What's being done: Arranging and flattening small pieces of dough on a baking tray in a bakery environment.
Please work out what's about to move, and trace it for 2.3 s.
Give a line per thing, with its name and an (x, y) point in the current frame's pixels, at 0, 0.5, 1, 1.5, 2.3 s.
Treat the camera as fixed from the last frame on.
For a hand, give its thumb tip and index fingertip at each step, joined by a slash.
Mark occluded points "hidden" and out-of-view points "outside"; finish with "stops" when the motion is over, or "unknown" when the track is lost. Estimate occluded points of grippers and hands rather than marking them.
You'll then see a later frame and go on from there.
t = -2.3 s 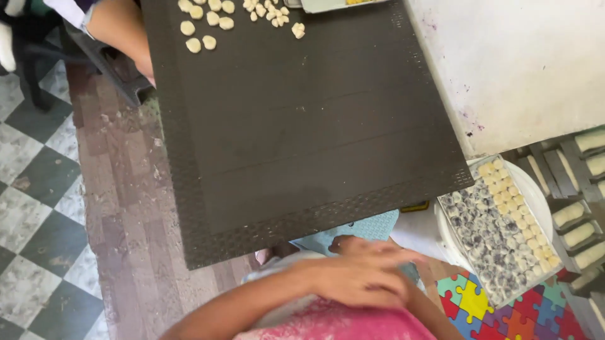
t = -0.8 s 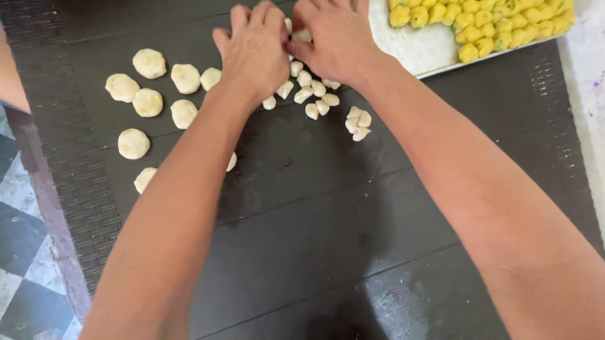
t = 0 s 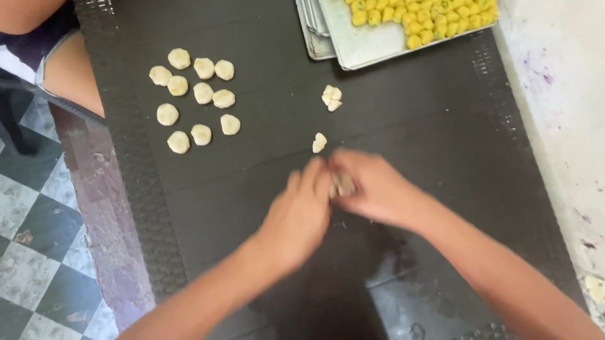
pile of small dough pieces: (340, 184) (331, 272) (331, 272) (327, 288) outside
small clump of dough pieces: (332, 97) (333, 95) (383, 279) stops
left hand: (320, 197)/(325, 173) (345, 108)/(335, 77) (398, 272)/(405, 260) (399, 323)/(385, 303) outside
right hand: (332, 194)/(332, 170) (405, 313)/(406, 304) outside outside outside/(420, 339)

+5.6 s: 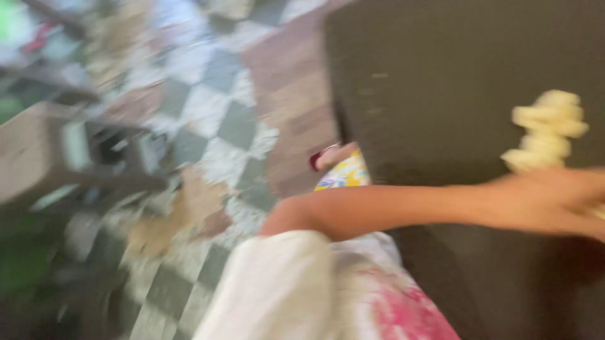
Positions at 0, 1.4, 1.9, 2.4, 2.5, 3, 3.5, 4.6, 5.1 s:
small dough piece: hidden (415, 187) (405, 177) (385, 163) (391, 158) (380, 161) (417, 175) stops
small dough piece: hidden (371, 208) (421, 165) (392, 154) (392, 164) (398, 168) stops
small dough piece: hidden hidden hidden hidden hidden hidden hidden (426, 193) (439, 154)
small dough piece: hidden hidden hidden hidden hidden hidden hidden (388, 206) (416, 148)
left hand: (586, 226)/(577, 217) (347, 212)/(358, 199) (386, 166)/(394, 169) (377, 163)/(379, 160) (375, 169)/(381, 167) (340, 176)/(356, 161) (330, 170)/(322, 148) (389, 207)/(389, 199) (418, 140)/(423, 140)

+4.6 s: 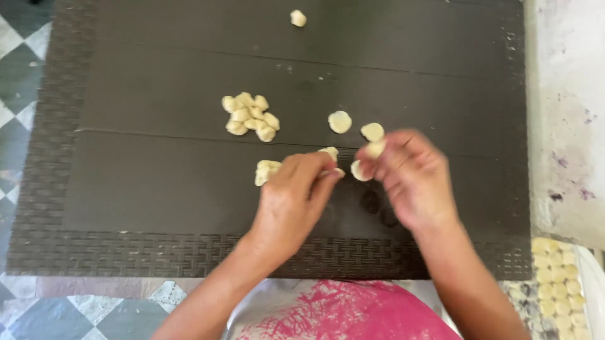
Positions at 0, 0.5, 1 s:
small dough piece: (375, 148) (388, 106) (356, 99)
small dough piece: (337, 173) (364, 106) hidden
left hand: (339, 174)/(336, 165) (364, 98)/(368, 96) (262, 110)/(282, 104)
right hand: (382, 148)/(382, 140) (396, 82)/(395, 76) (370, 44)/(354, 20)

